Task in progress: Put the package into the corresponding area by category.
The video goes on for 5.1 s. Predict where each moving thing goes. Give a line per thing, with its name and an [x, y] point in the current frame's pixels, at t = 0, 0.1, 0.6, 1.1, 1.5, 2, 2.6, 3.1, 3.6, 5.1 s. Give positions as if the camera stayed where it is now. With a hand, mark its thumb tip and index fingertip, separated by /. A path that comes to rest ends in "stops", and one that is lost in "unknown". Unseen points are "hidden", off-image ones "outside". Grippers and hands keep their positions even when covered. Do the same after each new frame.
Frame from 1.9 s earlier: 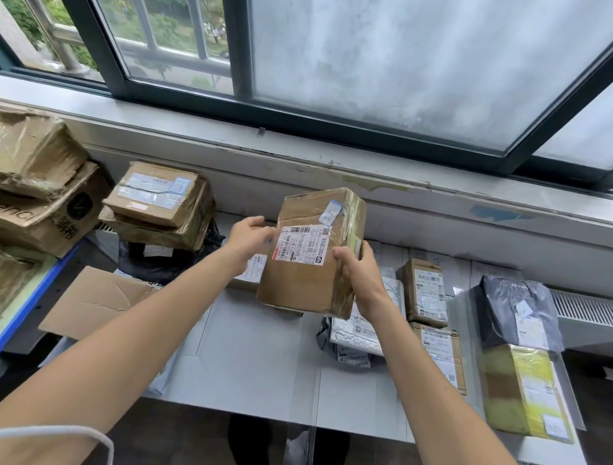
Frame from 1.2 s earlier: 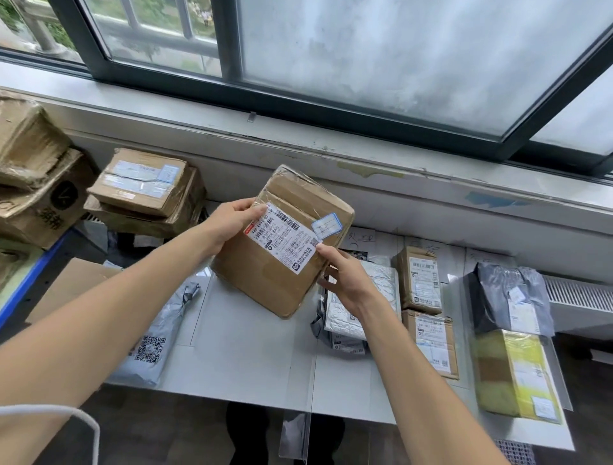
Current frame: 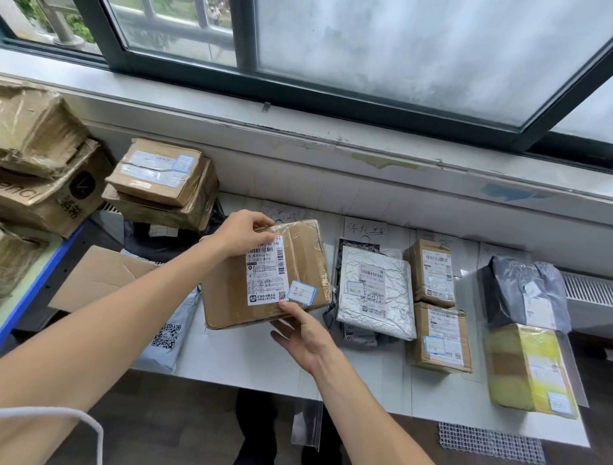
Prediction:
large cardboard box with red-marked label: [266, 274] [270, 272] [336, 262] [446, 262] [462, 288] [407, 298] [426, 302] [427, 299] [430, 296] [469, 279]
left hand: [276, 236]/[274, 225] [280, 235]/[277, 224] [339, 227]/[314, 217] [486, 239]/[456, 239] [513, 260]/[483, 261] [445, 248]/[424, 257] [499, 252]/[488, 249] [494, 251]/[489, 245] [492, 243]/[475, 234] [239, 221]/[223, 206]
right hand: [275, 306]/[276, 301] [280, 305]/[280, 300] [355, 302]/[352, 297] [558, 324]/[549, 317] [584, 343]/[579, 336] [503, 354]/[502, 351] [473, 350]/[465, 351] [471, 336]/[460, 348] [489, 340]/[467, 352] [258, 223]/[267, 196]

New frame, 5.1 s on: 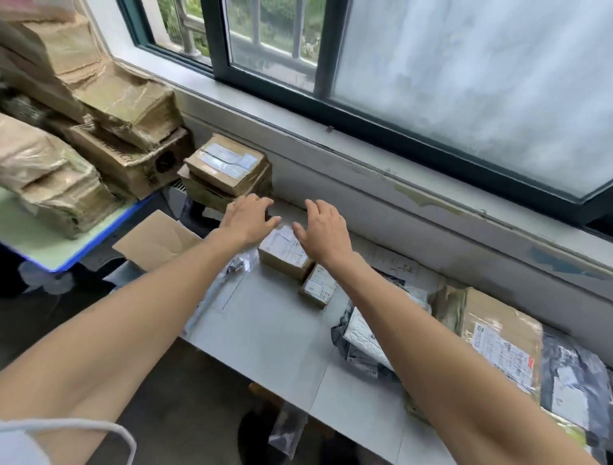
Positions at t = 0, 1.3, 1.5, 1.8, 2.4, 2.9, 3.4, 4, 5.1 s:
small flat cardboard box with white label: [226, 163] [226, 163] [227, 165] [227, 172] [252, 192] [311, 214] [340, 201] [366, 192] [269, 261]
left hand: [281, 216]/[271, 201] [207, 162]/[191, 155] [208, 161]/[195, 159] [203, 144]/[194, 151] [234, 156]/[229, 155] [287, 187]/[289, 180] [314, 172]/[314, 166] [338, 160]/[338, 154] [248, 239]/[249, 235]
right hand: [296, 221]/[310, 202] [220, 159]/[238, 139] [220, 164]/[244, 145] [233, 149]/[245, 150] [271, 180]/[284, 183] [337, 209]/[350, 211] [373, 197]/[385, 199] [401, 187]/[415, 188] [290, 255]/[301, 256]

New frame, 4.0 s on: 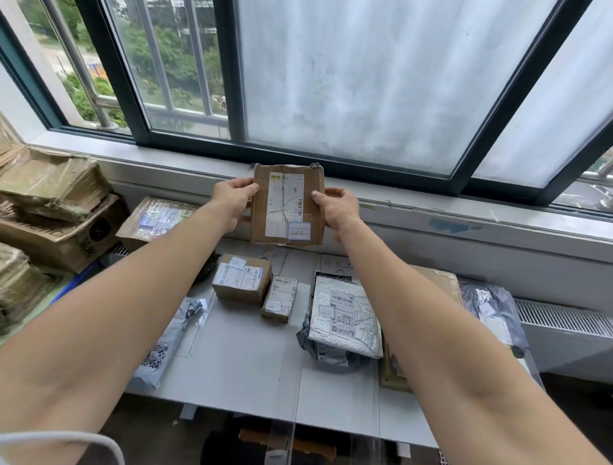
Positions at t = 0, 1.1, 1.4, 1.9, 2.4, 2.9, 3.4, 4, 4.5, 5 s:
small flat cardboard box with white label: [287, 205] [232, 292] [235, 310] [236, 330] [233, 331] [237, 337] stops
plain cardboard box with label on narrow side: [108, 296] [108, 296] [108, 296] [108, 296] [108, 296] [108, 296] [86, 307] [114, 280] [196, 260] [228, 262]
left hand: [257, 185]/[257, 181] [199, 276]/[200, 272] [207, 285]/[208, 288] [210, 297]/[214, 304] [209, 293]/[208, 298] [158, 266]/[163, 261] [80, 302]/[73, 300] [118, 249]/[116, 261] [210, 229]/[214, 223] [246, 231]/[249, 227]
right hand: [312, 195]/[323, 193] [242, 278]/[253, 277] [251, 299]/[256, 295] [254, 322]/[256, 318] [249, 317]/[256, 312] [185, 281]/[193, 272] [123, 300]/[141, 286] [151, 274]/[175, 277] [226, 261]/[208, 283] [247, 268]/[243, 279]

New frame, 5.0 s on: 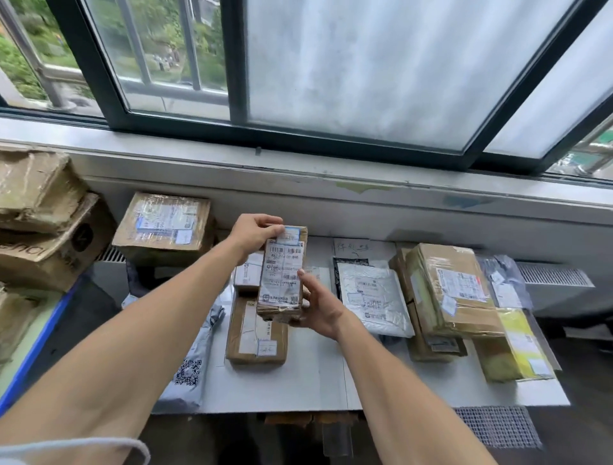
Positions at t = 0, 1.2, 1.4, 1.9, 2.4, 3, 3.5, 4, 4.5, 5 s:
plain cardboard box with label on narrow side: [283, 272] [380, 269] [398, 260] [456, 237] [530, 225] [530, 259] [516, 265] stops
left hand: [282, 231]/[281, 225] [392, 258]/[381, 261] [408, 250]/[398, 253] [476, 230]/[461, 229] [558, 220]/[539, 222] [527, 257]/[527, 259] unknown
right hand: [294, 273]/[282, 283] [404, 265]/[385, 275] [423, 255]/[406, 271] [491, 238]/[463, 245] [569, 226]/[535, 232] [553, 256]/[554, 261] [518, 288]/[529, 273] [526, 285]/[528, 269] [502, 236]/[499, 224] [382, 248]/[379, 229]

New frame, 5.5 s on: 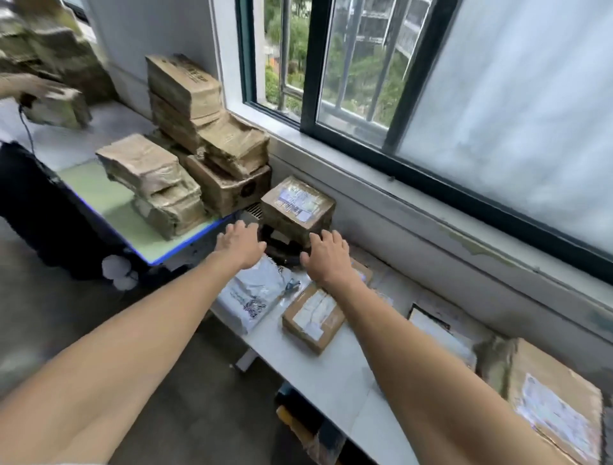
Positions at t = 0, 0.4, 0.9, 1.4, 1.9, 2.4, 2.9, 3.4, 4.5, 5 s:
grey plastic mailer with QR code: [251, 292] [251, 292] [247, 290] [246, 291] [255, 273] [341, 258] [409, 294] [497, 324] [524, 386] [522, 381]
left hand: [264, 241]/[253, 230] [244, 244]/[235, 234] [235, 253]/[228, 246] [234, 261]/[224, 252] [239, 241]/[224, 246] [336, 228]/[321, 226] [414, 267]/[402, 262] [518, 306]/[498, 299] [546, 358]/[537, 358] [547, 330]/[519, 302]
right hand: [303, 252]/[313, 238] [280, 255]/[287, 249] [267, 279]/[279, 273] [263, 285]/[291, 289] [273, 265]/[283, 271] [369, 260]/[384, 269] [461, 306]/[478, 315] [582, 345]/[596, 353] outside outside

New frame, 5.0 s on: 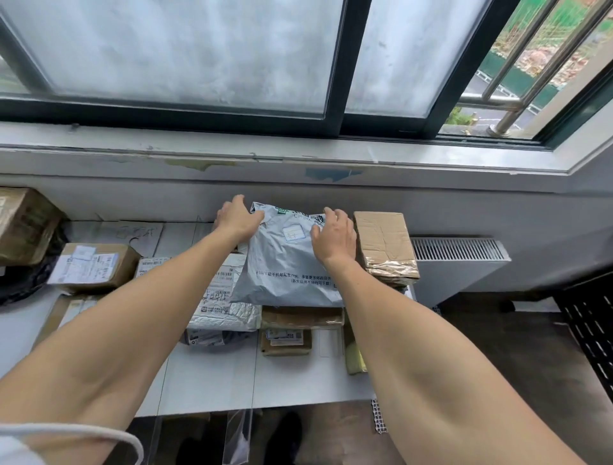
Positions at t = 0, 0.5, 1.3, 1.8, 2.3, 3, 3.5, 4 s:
square taped cardboard box with blue and white labels: [25, 224] [25, 224] [24, 224] [41, 226] [5, 206] [95, 186] [179, 202] [218, 174]
left hand: [261, 211]/[240, 197] [139, 199]/[122, 183] outside outside outside outside [81, 131]/[84, 136] [131, 111]/[161, 149]
right hand: [316, 224]/[329, 208] [184, 193]/[198, 179] outside outside/[9, 223] outside [45, 151]/[66, 174] [126, 178]/[124, 200] [214, 166]/[202, 185]

